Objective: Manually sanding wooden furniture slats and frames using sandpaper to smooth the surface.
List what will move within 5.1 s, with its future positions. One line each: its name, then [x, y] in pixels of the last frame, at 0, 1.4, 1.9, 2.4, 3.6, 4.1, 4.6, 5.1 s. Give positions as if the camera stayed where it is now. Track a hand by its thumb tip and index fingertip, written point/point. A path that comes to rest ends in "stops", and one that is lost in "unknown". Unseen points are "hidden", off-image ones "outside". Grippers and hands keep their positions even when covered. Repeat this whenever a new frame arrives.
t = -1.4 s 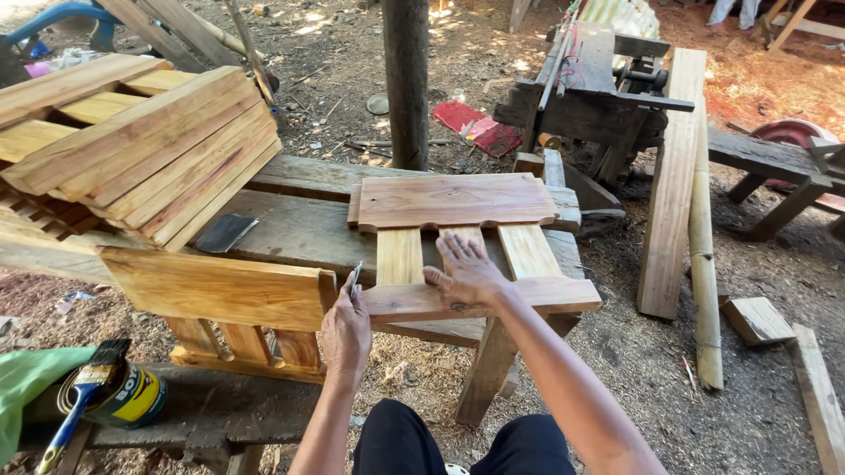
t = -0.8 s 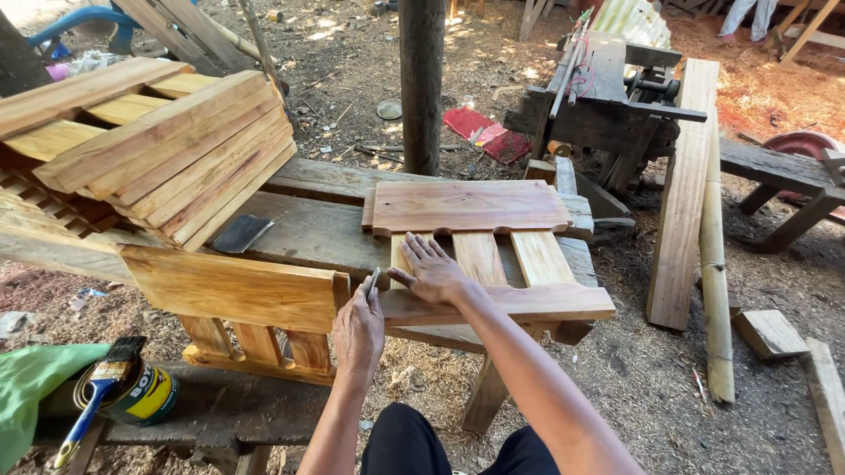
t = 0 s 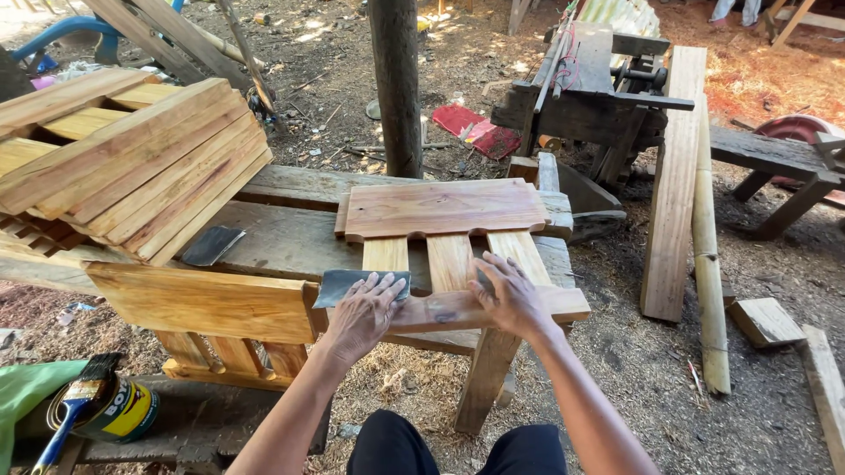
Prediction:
blue-grey sandpaper sheet: [359, 286] [361, 266] [357, 282] [333, 290] [266, 239] [282, 236] stops
dark folded sandpaper piece: [211, 245] [211, 245] [211, 245] [211, 245] [211, 245] [191, 241] [257, 211] [404, 252]
left hand: [398, 301]/[397, 279] [404, 262]/[394, 264] [388, 282]/[389, 280] [372, 297]/[366, 293] [311, 232]/[306, 223] [231, 238]/[223, 223] [232, 197]/[232, 191] [378, 244]/[393, 241]
right hand: [470, 289]/[479, 261] [467, 282]/[467, 263] [470, 281]/[467, 262] [469, 281]/[467, 263] [458, 291]/[452, 266] [458, 286]/[454, 268] [453, 294]/[456, 265] [405, 258]/[409, 234]

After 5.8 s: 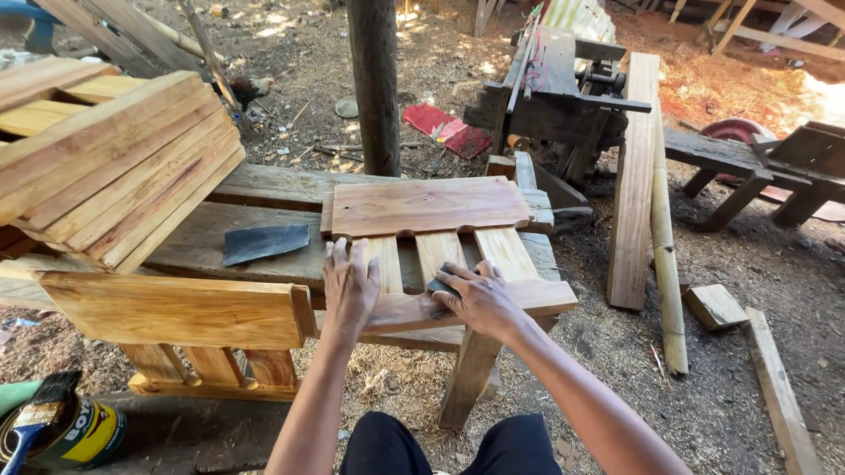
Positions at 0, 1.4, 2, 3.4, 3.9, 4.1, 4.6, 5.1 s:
dark folded sandpaper piece: [445, 281] [438, 241] [447, 239] [427, 257] [420, 260] [421, 258] [423, 259] [420, 241]
left hand: [374, 261]/[360, 241] [377, 266]/[360, 254] [373, 266]/[357, 259] [390, 262]/[371, 237] [400, 240]/[404, 184] [403, 233]/[405, 179] [373, 264]/[352, 240] [363, 281]/[346, 262]
right hand: [435, 298]/[436, 277] [453, 258]/[436, 239] [453, 255]/[445, 252] [429, 273]/[422, 255] [424, 275]/[422, 256] [424, 273]/[422, 257] [412, 272]/[418, 263] [413, 253]/[412, 248]

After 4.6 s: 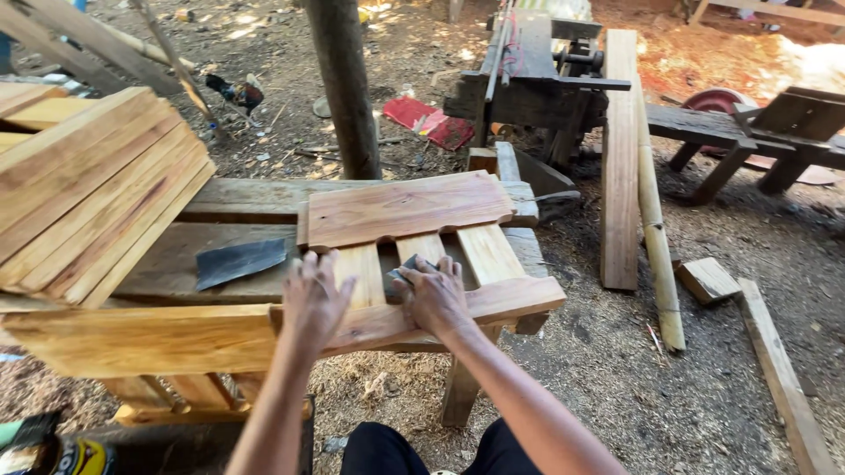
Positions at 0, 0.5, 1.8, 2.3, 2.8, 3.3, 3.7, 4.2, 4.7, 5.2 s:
dark folded sandpaper piece: [408, 270] [403, 250] [402, 269] [411, 264] [407, 265] [403, 287] [408, 282] [416, 263] [433, 241] [426, 239]
left hand: [355, 280]/[331, 256] [344, 300]/[326, 281] [343, 303]/[328, 286] [342, 302]/[327, 285] [347, 302]/[331, 286] [340, 303]/[326, 291] [339, 302]/[328, 290] [338, 302]/[328, 290] [344, 300]/[335, 288] [349, 300]/[337, 290]
right hand: [397, 285]/[402, 274] [397, 264]/[396, 257] [400, 286]/[395, 245] [427, 271]/[404, 251] [423, 279]/[398, 256] [424, 293]/[399, 272] [431, 294]/[404, 273] [412, 271]/[405, 255] [443, 256]/[429, 243] [440, 251]/[424, 238]

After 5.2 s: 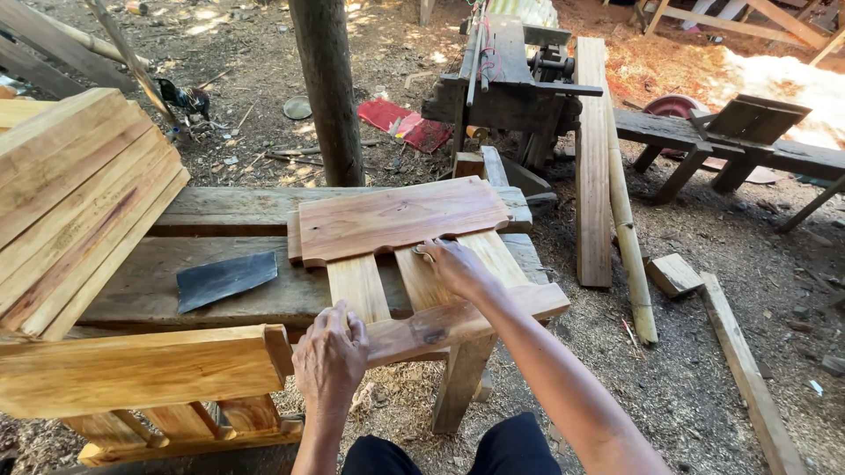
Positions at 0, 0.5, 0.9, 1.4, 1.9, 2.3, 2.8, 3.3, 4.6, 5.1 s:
dark folded sandpaper piece: [424, 251] [420, 254] [427, 276] [429, 292] [437, 303] [426, 273] [408, 263] [406, 260] [440, 267] [425, 255]
left hand: [352, 318]/[337, 307] [353, 317]/[338, 308] [356, 317]/[338, 306] [375, 322]/[344, 302] [368, 320]/[342, 306] [365, 322]/[344, 307] [358, 324]/[344, 309] stops
right hand: [439, 263]/[422, 250] [441, 271]/[418, 258] [440, 282]/[418, 268] [445, 301]/[423, 293] [452, 317]/[430, 295] [435, 283]/[419, 263] [419, 275]/[398, 254] [410, 271]/[395, 252] [441, 279]/[428, 267] [438, 271]/[417, 253]

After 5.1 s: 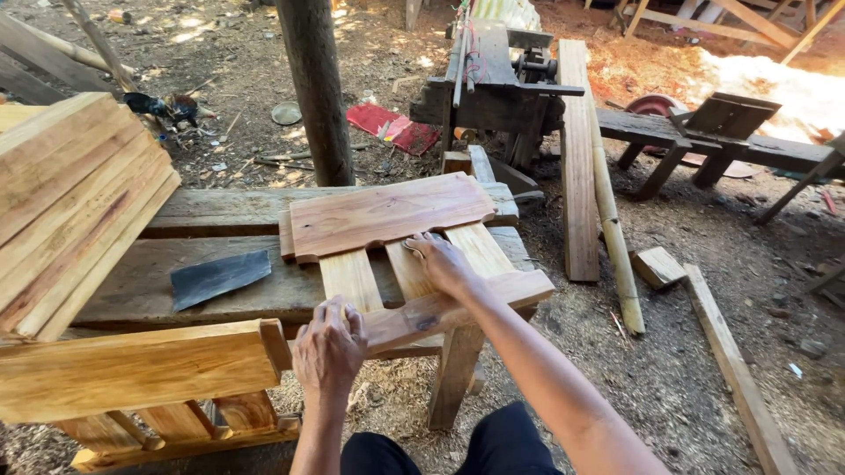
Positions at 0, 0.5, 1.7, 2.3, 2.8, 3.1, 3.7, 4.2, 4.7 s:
dark folded sandpaper piece: [416, 245] [484, 275] [470, 263] [473, 257] [488, 241] [500, 262] [496, 262] [496, 274] [486, 257]
right hand: [428, 261]/[407, 244] [497, 285]/[479, 269] [469, 270]/[458, 256] [466, 265]/[462, 252] [484, 248]/[476, 238] [502, 274]/[491, 261] [497, 266]/[483, 252] [500, 290]/[487, 269] [485, 263]/[474, 248]

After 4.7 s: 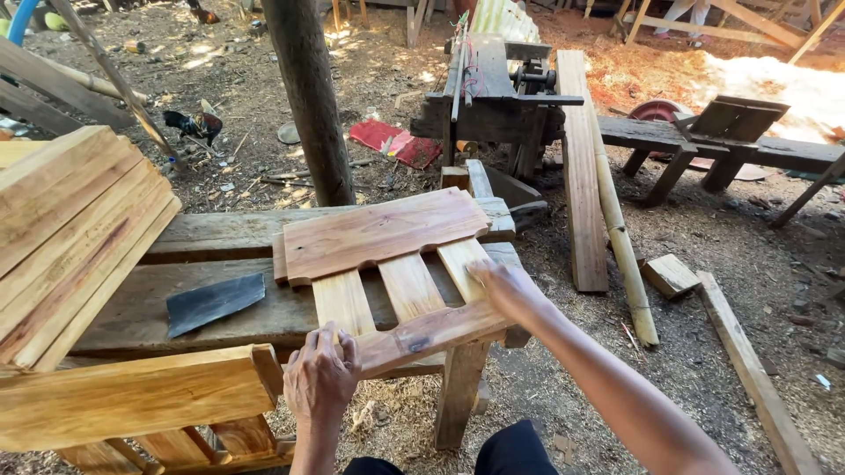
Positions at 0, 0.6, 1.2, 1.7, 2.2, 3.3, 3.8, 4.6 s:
dark folded sandpaper piece: [479, 272] [483, 273] [476, 278] [464, 265] [443, 249] [473, 241] [491, 263] [455, 247]
right hand: [478, 278]/[467, 263] [472, 277]/[469, 271] [476, 284]/[460, 276] [458, 269]/[454, 267] [457, 263]/[442, 255] [473, 252]/[464, 242] [484, 258]/[478, 264] [457, 259]/[449, 252]

